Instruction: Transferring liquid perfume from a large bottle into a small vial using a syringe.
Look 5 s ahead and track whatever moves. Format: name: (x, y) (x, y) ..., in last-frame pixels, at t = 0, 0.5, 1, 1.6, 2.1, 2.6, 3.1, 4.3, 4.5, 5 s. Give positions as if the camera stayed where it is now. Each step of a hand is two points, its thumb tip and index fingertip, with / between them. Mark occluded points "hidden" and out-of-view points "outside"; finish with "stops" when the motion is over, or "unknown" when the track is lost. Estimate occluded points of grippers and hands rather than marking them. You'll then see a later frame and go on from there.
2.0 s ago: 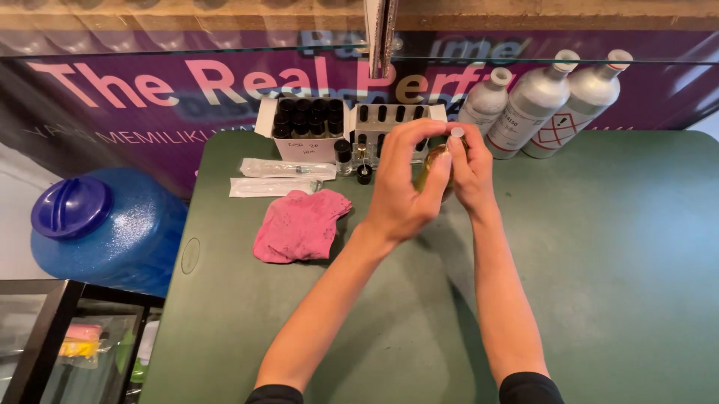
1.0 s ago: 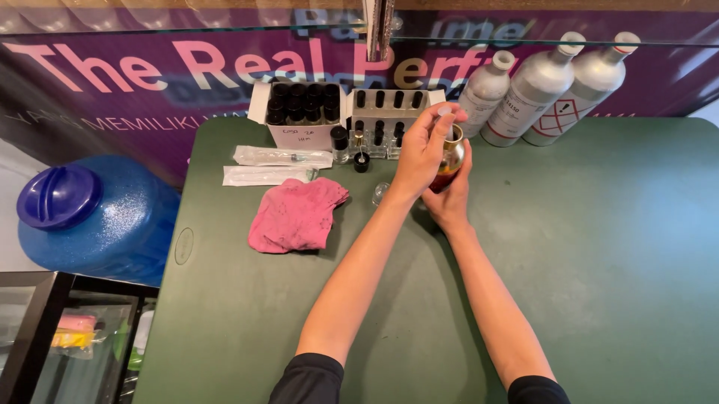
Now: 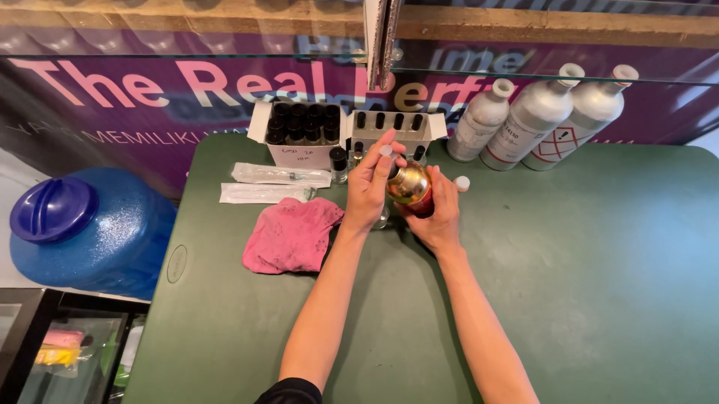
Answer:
clear plastic syringe: (391, 160) (380, 160) (379, 160) (380, 161) (388, 161) (376, 163) (376, 164) (365, 161) (367, 160) (389, 164)
left hand: (388, 157)/(391, 132) (375, 153)/(392, 146) (375, 154)/(384, 134) (375, 153)/(382, 130) (373, 156)/(392, 146) (371, 156)/(389, 148) (368, 155)/(385, 139) (337, 145)/(346, 117) (348, 148)/(352, 119) (392, 164)/(391, 137)

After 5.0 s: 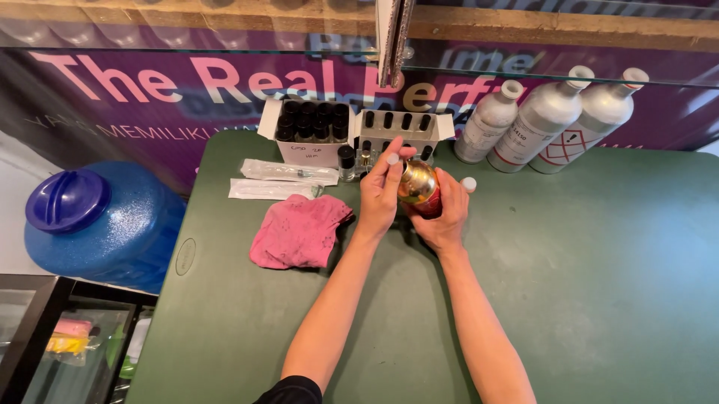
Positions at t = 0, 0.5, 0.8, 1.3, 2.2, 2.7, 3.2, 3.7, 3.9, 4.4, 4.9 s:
clear plastic syringe: (397, 164) (394, 165) (389, 162) (383, 164) (382, 160) (388, 163) (392, 163) (387, 162) (382, 164) (376, 163) (381, 160)
left hand: (399, 163)/(399, 137) (393, 163)/(394, 138) (389, 162)/(396, 141) (379, 161)/(383, 140) (369, 150)/(376, 131) (387, 157)/(393, 140) (385, 155)/(396, 136) (380, 155)/(395, 137) (372, 157)/(392, 148) (367, 155)/(381, 139) (365, 147)/(372, 124)

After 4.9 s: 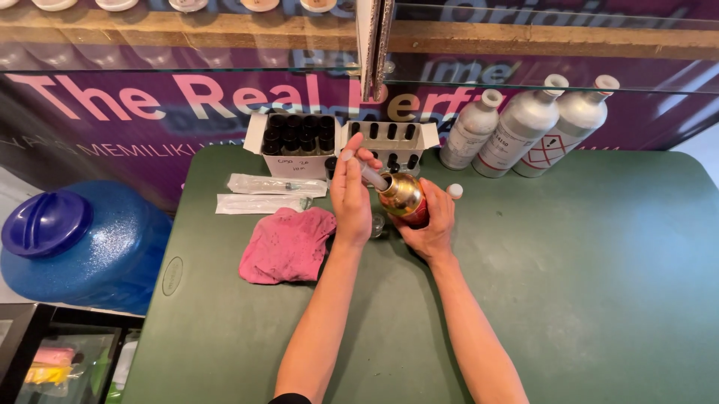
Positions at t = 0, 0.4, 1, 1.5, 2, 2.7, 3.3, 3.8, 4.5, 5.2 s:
left hand: (351, 160)/(357, 137) (366, 163)/(368, 140) (376, 168)/(379, 149) (379, 169)/(379, 149) (364, 167)/(375, 150) (370, 166)/(380, 154) (359, 165)/(372, 151) (364, 164)/(379, 152) (357, 165)/(367, 143) (365, 156)/(377, 146)

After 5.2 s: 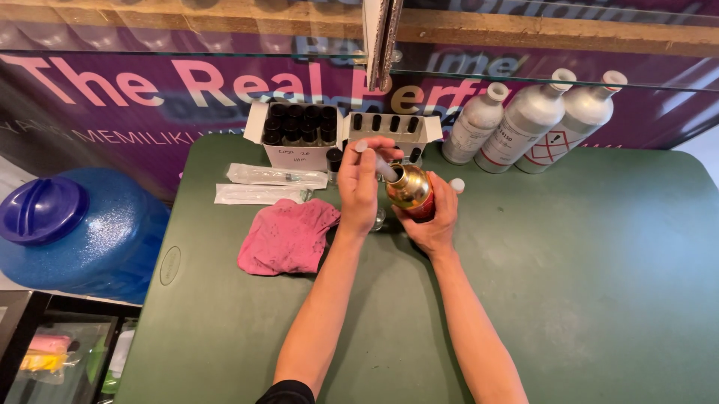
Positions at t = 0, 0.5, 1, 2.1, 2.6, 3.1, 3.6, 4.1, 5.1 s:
left hand: (368, 149)/(380, 138) (381, 158)/(395, 143) (364, 156)/(374, 135) (341, 148)/(347, 121) (373, 157)/(372, 135) (379, 164)/(388, 149) (375, 163)/(387, 152) (370, 159)/(381, 145) (384, 160)/(384, 153)

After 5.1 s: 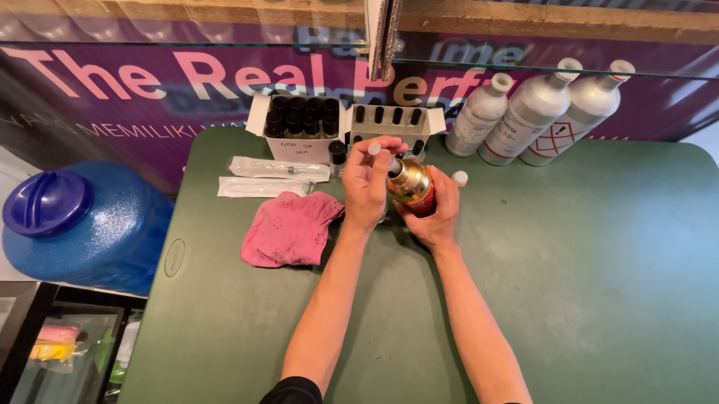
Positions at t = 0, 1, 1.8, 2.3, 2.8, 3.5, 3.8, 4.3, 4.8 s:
clear plastic syringe: (386, 159) (379, 163) (378, 161) (380, 154) (391, 157) (391, 158) (385, 162) (373, 165) (370, 162)
left hand: (386, 152)/(386, 144) (375, 156)/(389, 154) (371, 153)/(381, 135) (367, 143)/(370, 121) (393, 152)/(398, 135) (390, 152)/(401, 140) (378, 153)/(395, 150) (364, 157)/(381, 158) (362, 156)/(375, 148)

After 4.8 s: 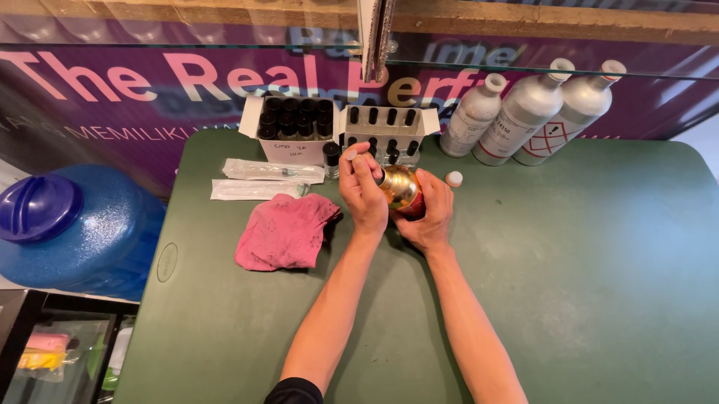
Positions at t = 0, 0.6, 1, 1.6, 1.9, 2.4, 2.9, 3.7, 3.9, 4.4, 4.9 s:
clear plastic syringe: (364, 164) (365, 165) (355, 158) (377, 162) (368, 163) (365, 162) (370, 165) (361, 163) (359, 163) (365, 159) (384, 161)
left hand: (356, 158)/(369, 150) (353, 151)/(362, 137) (339, 142)/(345, 123) (374, 152)/(382, 140) (355, 146)/(359, 123) (364, 149)/(357, 122) (362, 150)/(372, 128) (353, 154)/(361, 136) (351, 155)/(358, 136) (345, 142)/(347, 113) (387, 153)/(393, 140)

